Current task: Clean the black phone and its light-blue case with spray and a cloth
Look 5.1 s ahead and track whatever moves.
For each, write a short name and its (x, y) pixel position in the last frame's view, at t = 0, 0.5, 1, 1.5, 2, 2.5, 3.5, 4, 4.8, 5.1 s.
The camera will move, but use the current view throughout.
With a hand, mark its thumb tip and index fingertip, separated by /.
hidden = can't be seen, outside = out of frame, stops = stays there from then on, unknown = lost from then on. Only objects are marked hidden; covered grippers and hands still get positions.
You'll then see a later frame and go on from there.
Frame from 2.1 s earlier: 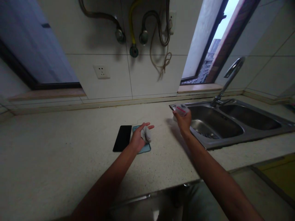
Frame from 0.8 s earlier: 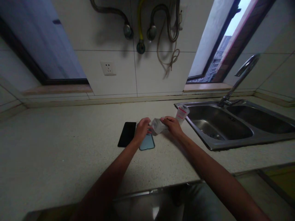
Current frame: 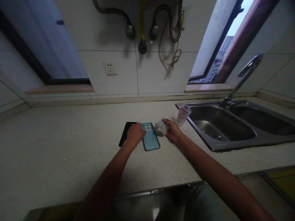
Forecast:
light-blue phone case: (150, 136) (149, 134) (155, 139) (155, 144) (149, 131) (149, 133) (153, 137) (158, 144) (152, 135) (153, 137)
light grey cloth: (161, 128) (159, 128) (159, 120) (152, 125) (148, 140) (150, 142) (155, 131) (153, 126) (150, 151) (158, 145)
left hand: (144, 131)/(142, 130) (147, 122)/(150, 125) (147, 120)/(159, 123) (145, 119)/(157, 122) (138, 119)/(150, 120) (138, 120)/(150, 119) (144, 120)/(156, 121) (150, 121)/(159, 124) (144, 120)/(154, 121) (144, 120)/(155, 121)
right hand: (162, 119)/(162, 121) (159, 122)/(160, 123) (160, 123)/(157, 118) (150, 139)/(143, 130) (151, 155)/(153, 158) (157, 146)/(154, 145) (157, 136)/(157, 137) (156, 126)/(153, 128) (153, 151)/(153, 156) (162, 145)/(164, 150)

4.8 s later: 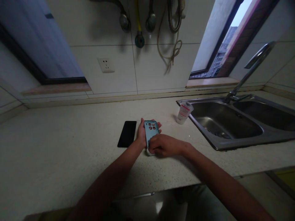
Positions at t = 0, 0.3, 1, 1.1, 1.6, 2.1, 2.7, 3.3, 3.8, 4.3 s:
light-blue phone case: (152, 134) (153, 136) (155, 141) (154, 141) (153, 137) (155, 139) (159, 142) (153, 134) (153, 136) (154, 138)
light grey cloth: (149, 151) (158, 145) (150, 131) (148, 135) (157, 148) (156, 125) (153, 124) (150, 144) (161, 150) (163, 126)
left hand: (143, 118)/(154, 119) (143, 119)/(155, 119) (147, 118)/(158, 120) (147, 119)/(157, 121) (144, 118)/(155, 121) (147, 118)/(156, 123) (150, 119)/(160, 123) (144, 118)/(155, 119) (144, 118)/(155, 120) (147, 119)/(157, 118)
right hand: (153, 152)/(153, 157) (162, 145)/(164, 150) (153, 134)/(150, 134) (151, 138)/(149, 139) (163, 151)/(165, 154) (158, 128)/(157, 129) (155, 125)/(150, 123) (151, 145)/(147, 144) (163, 149)/(162, 152) (165, 122)/(163, 123)

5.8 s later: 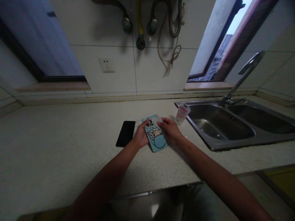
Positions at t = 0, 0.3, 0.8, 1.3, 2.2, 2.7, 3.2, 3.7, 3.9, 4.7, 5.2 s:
light-blue phone case: (155, 134) (156, 135) (157, 138) (160, 144) (149, 129) (153, 133) (150, 131) (150, 131) (149, 130) (148, 130) (145, 128)
light grey cloth: (157, 120) (158, 119) (160, 119) (152, 122) (146, 143) (153, 126) (149, 151) (157, 145) (151, 150) (155, 148) (153, 141)
left hand: (151, 119)/(154, 120) (147, 117)/(159, 119) (148, 120)/(164, 125) (149, 121)/(166, 127) (139, 116)/(153, 118) (144, 117)/(157, 119) (140, 117)/(154, 120) (140, 117)/(154, 119) (138, 118)/(152, 119) (136, 118)/(149, 119) (133, 119)/(145, 116)
right hand: (157, 122)/(157, 121) (157, 121)/(158, 122) (160, 119)/(158, 119) (154, 129)/(149, 126) (148, 146)/(145, 146) (154, 128)/(151, 127) (151, 152)/(150, 155) (157, 143)/(158, 146) (155, 149)/(154, 149) (160, 152)/(164, 146) (154, 141)/(157, 142)

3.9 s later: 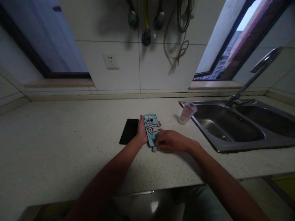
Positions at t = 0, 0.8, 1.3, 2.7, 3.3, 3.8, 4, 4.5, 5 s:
light-blue phone case: (153, 129) (152, 128) (149, 126) (161, 140) (161, 140) (155, 130) (154, 130) (156, 132) (159, 137)
light grey cloth: (155, 149) (158, 147) (157, 139) (160, 122) (152, 130) (157, 149) (161, 146) (166, 126) (164, 118)
left hand: (142, 116)/(156, 118) (140, 115)/(153, 117) (136, 117)/(149, 114) (153, 119)/(169, 124) (149, 117)/(158, 126) (144, 115)/(160, 119) (142, 115)/(158, 116) (145, 115)/(160, 116) (153, 117)/(167, 121)
right hand: (158, 148)/(157, 148) (163, 152)/(168, 145) (158, 139)/(161, 141) (163, 121)/(160, 120) (155, 139)/(152, 138) (159, 151)/(160, 154) (164, 146)/(165, 149) (163, 126)/(164, 127) (164, 121)/(163, 116)

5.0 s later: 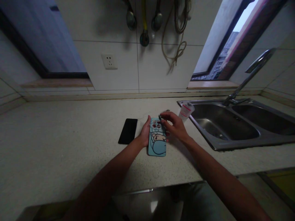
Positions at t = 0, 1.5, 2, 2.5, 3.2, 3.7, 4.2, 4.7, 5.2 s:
black phone: (128, 131) (128, 131) (128, 131) (128, 131) (131, 134) (137, 128) (147, 128) (155, 134) (151, 125)
light-blue phone case: (157, 136) (154, 133) (155, 132) (167, 134) (172, 137) (172, 143) stops
light grey cloth: (162, 117) hidden (166, 125) hidden hidden hidden hidden (158, 119) (145, 135)
left hand: (151, 116)/(165, 121) (144, 117)/(158, 121) (156, 120)/(156, 118) (157, 120)/(156, 117) (139, 128)/(129, 122) (145, 120)/(142, 122) (136, 113)/(149, 116) (142, 116)/(159, 119) (141, 116)/(157, 118)
right hand: (162, 120)/(161, 116) (162, 152)/(162, 154) (163, 119)/(162, 122) (169, 124)/(169, 127) (169, 121)/(167, 120) (162, 123)/(161, 125) (160, 121)/(159, 119) (159, 122)/(157, 114) (148, 143)/(144, 138)

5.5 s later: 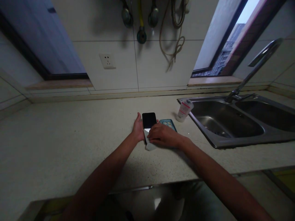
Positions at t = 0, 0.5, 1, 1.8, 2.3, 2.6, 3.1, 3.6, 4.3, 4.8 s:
black phone: (150, 126) (152, 130) (151, 132) (150, 127) (151, 129) (152, 129) (152, 135) (155, 137) (152, 127) (150, 128)
light grey cloth: (149, 142) (152, 122) (149, 119) (154, 132) (155, 118) (158, 117) (149, 119) hidden hidden hidden
right hand: (150, 141)/(148, 141) (158, 120)/(153, 118) (147, 130)/(145, 124) (158, 133)/(156, 135) (158, 120)/(156, 119) (158, 118)/(157, 115) (151, 128)/(149, 116) (149, 132)/(144, 130) (153, 151)/(150, 156) (162, 144)/(158, 148)

